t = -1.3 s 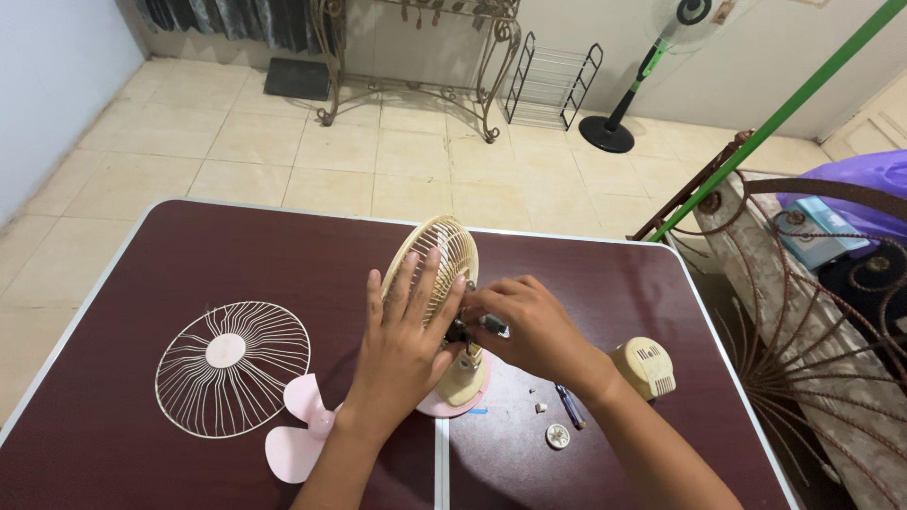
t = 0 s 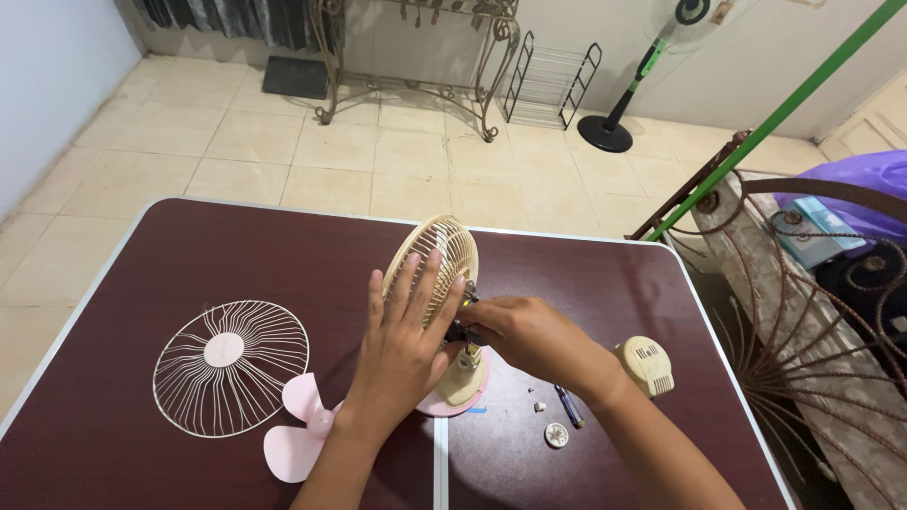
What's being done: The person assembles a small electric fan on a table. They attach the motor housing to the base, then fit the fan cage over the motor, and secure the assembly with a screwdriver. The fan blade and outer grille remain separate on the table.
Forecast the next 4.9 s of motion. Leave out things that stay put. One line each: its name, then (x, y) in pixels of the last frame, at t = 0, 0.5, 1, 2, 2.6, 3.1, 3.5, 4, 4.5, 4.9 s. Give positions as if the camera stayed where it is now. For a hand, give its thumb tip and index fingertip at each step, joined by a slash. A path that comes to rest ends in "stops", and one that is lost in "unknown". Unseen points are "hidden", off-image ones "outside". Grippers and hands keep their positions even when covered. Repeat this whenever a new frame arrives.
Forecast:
blue-handled screwdriver: (568, 405) (568, 405) (568, 405) (568, 405) (568, 405) (568, 405) (579, 401) (592, 367) (585, 355) (596, 328)
left hand: (459, 351)/(463, 278) (442, 339)/(465, 276) (464, 338)/(465, 273) (554, 408)/(562, 343) (562, 426)/(575, 369) (561, 424)/(574, 374) (567, 430)/(582, 380) (581, 423)/(594, 370) (565, 407)/(577, 351) (526, 381)/(531, 321)
right hand: (471, 335)/(459, 318) (467, 340)/(462, 323) (466, 338)/(464, 315) (550, 355)/(540, 323) (572, 386)/(570, 357) (584, 404)/(589, 395) (583, 410)/(590, 410) (598, 384)/(603, 374) (596, 364)/(596, 347) (610, 329)/(636, 292)

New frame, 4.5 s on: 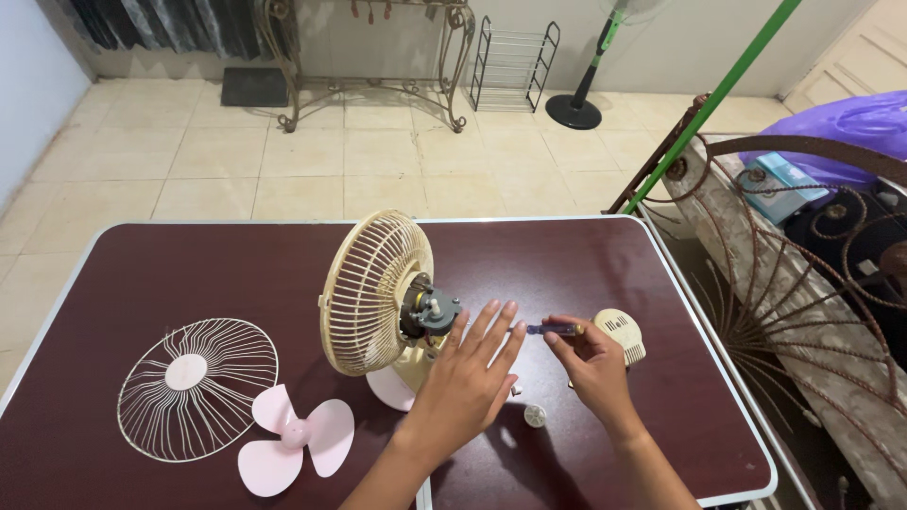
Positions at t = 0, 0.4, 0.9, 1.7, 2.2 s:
blue-handled screwdriver: (540, 329) (540, 301) (500, 279) (423, 281) (413, 280)
left hand: (517, 381)/(521, 326) (472, 360)/(468, 301) (432, 348)/(413, 284) (406, 344)/(399, 297) (404, 342)/(407, 313)
right hand: (551, 337)/(550, 320) (553, 300)/(575, 260) (511, 280)/(545, 244) (430, 283)/(443, 241) (418, 285)/(428, 240)

